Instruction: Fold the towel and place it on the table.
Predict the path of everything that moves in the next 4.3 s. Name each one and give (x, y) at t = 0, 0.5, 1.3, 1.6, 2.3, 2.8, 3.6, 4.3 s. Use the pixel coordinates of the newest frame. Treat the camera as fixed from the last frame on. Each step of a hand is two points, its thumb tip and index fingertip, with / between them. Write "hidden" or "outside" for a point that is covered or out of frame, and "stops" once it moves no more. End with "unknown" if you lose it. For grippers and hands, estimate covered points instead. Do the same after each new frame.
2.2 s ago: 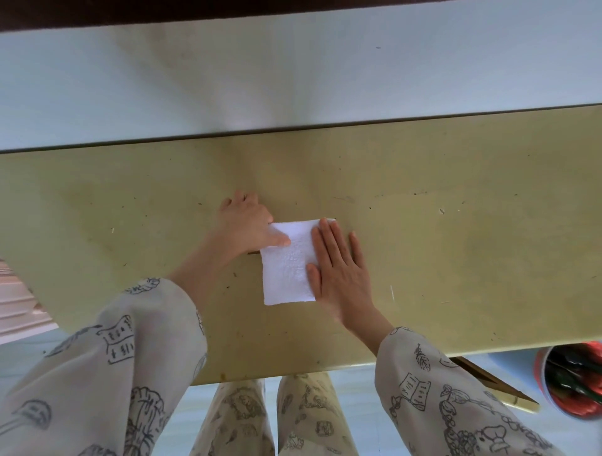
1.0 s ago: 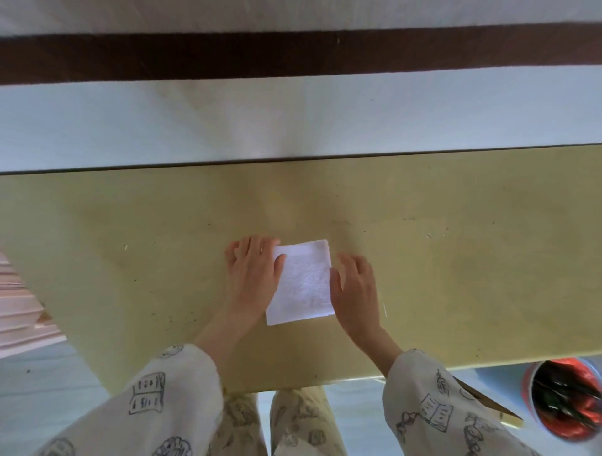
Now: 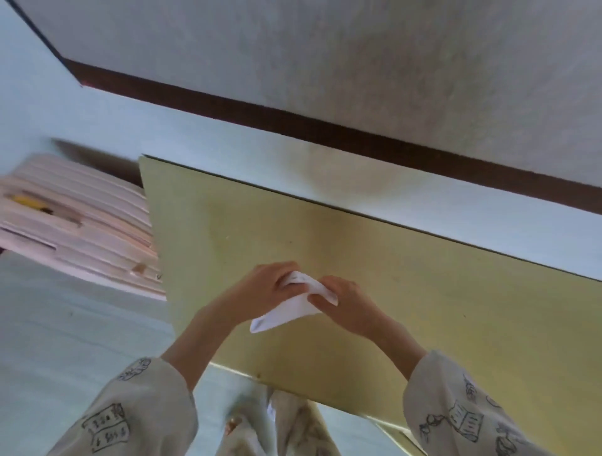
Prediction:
folded white towel: (293, 302) outside hidden hidden hidden hidden hidden hidden
left hand: (306, 283)/(299, 285) outside unknown
right hand: (311, 293)/(318, 297) outside unknown

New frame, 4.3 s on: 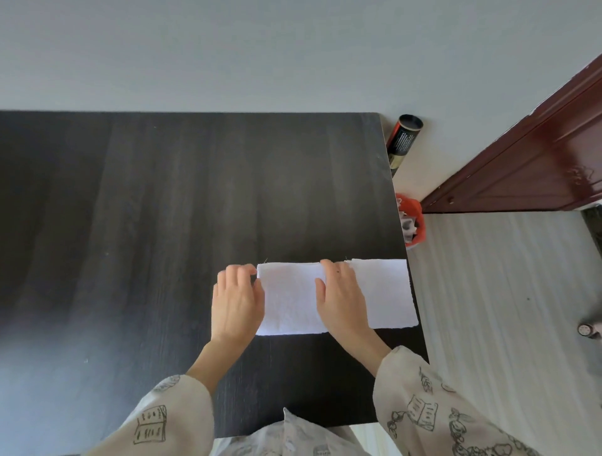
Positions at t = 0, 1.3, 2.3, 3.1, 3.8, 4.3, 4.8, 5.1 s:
left hand: (251, 280)/(252, 272) (361, 286)/(369, 262) (361, 271)/(339, 251) (298, 293)/(299, 282) unknown
right hand: (311, 281)/(322, 260) (384, 281)/(389, 260) (405, 272)/(413, 259) (345, 250)/(331, 245) (297, 258)/(300, 266) (310, 251)/(313, 257) (399, 270)/(391, 281) (399, 273)/(390, 282)

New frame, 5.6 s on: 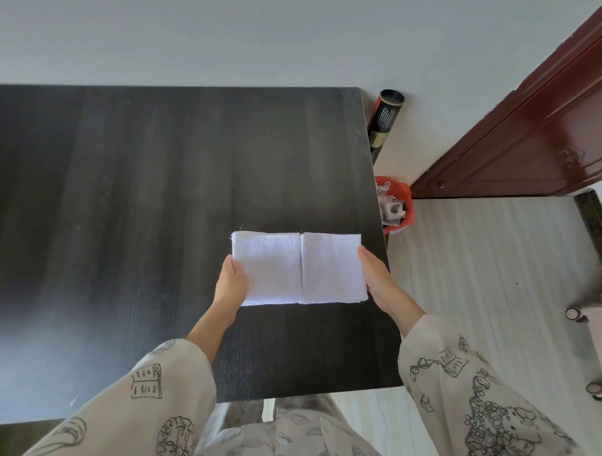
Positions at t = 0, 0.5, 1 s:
folded white towel: (267, 268) (267, 265) (256, 202)
stack of white towels: (267, 271) (267, 268) (256, 205)
stack of white towels: (333, 268) (332, 265) (316, 205)
left hand: (233, 265)/(246, 264) (233, 271)/(249, 276) (222, 199)/(240, 209)
right hand: (354, 247)/(347, 257) (355, 249)/(350, 260) (337, 184)/(334, 200)

